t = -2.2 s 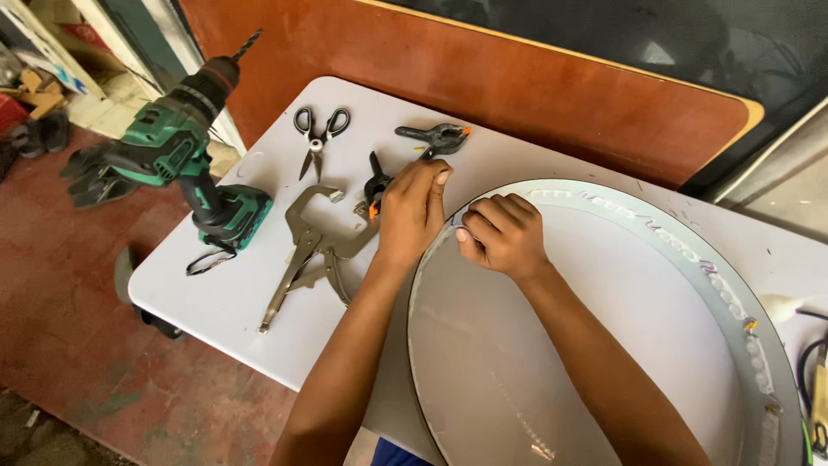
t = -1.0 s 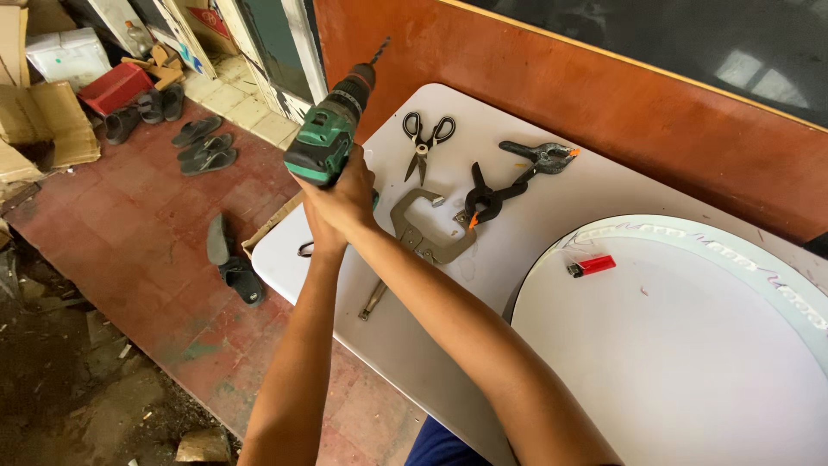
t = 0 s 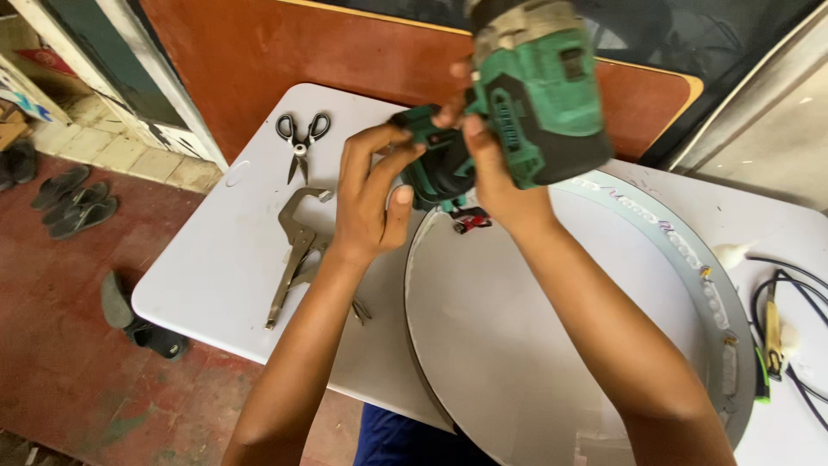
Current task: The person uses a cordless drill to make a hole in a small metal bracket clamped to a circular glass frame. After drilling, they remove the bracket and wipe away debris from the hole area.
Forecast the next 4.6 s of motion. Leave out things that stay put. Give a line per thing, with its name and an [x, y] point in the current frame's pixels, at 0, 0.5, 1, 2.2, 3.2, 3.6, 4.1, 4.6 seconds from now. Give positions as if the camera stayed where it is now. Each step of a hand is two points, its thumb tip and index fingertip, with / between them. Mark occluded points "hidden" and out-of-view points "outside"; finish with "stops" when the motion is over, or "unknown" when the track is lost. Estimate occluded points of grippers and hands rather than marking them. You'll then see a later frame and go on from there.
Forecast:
green cordless drill: [505, 123] [616, 208] [546, 250] [519, 291] [517, 288] [517, 288] [518, 286] [534, 274]
large circular frame: [573, 324] [573, 324] [525, 304] [527, 304] [521, 298] [523, 297] [530, 297] [546, 312]
left hand: [405, 188]/[422, 143] [381, 198]/[384, 168] [366, 209]/[363, 176] [382, 209]/[373, 178] stops
right hand: [474, 112]/[463, 75] [600, 194]/[578, 161] [532, 243]/[503, 227] [516, 285]/[485, 267] [513, 284]/[484, 266] [512, 283]/[485, 268] [512, 283]/[483, 265] [518, 259]/[496, 252]

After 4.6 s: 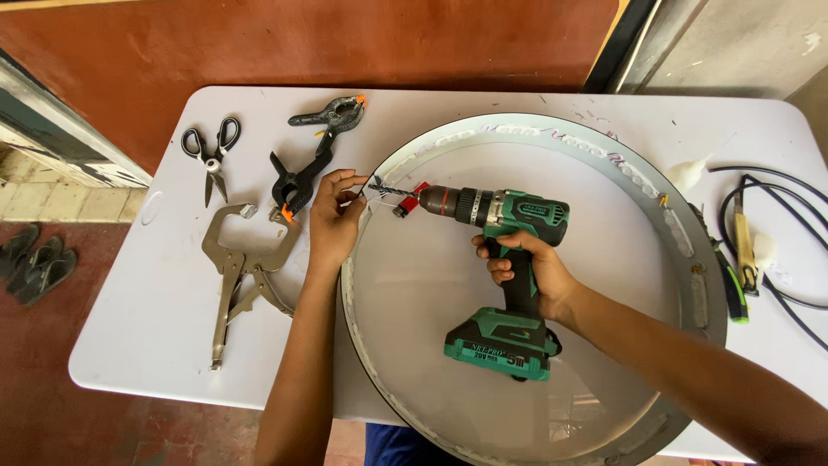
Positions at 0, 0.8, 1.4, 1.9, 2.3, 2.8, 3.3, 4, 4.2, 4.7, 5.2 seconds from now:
green cordless drill: [517, 252] [518, 232] stops
large circular frame: [530, 285] [537, 243] [538, 241] stops
right hand: [502, 242]/[480, 238] [494, 212]/[488, 218] [494, 209]/[487, 217] [494, 211]/[488, 215] stops

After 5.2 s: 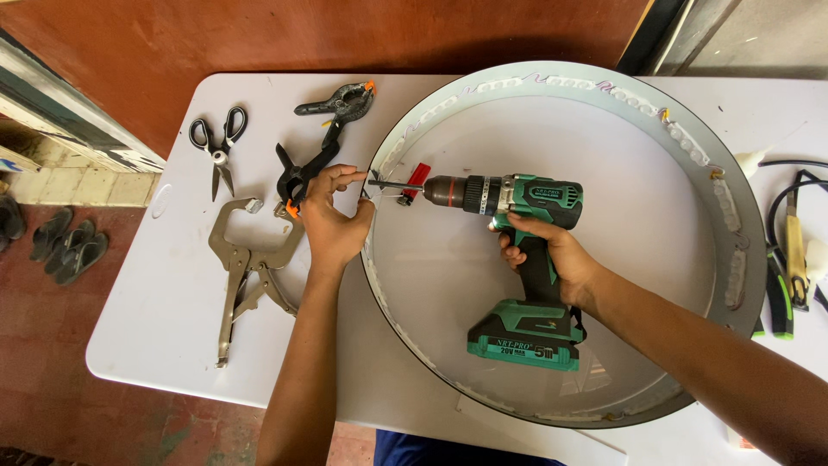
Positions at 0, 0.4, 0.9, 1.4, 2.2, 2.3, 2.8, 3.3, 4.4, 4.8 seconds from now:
right hand: [509, 219]/[502, 222] [508, 218]/[502, 222] [507, 218]/[502, 223] [506, 220]/[500, 224] [495, 237]/[501, 220] [497, 235]/[503, 218] [498, 231]/[501, 221] stops

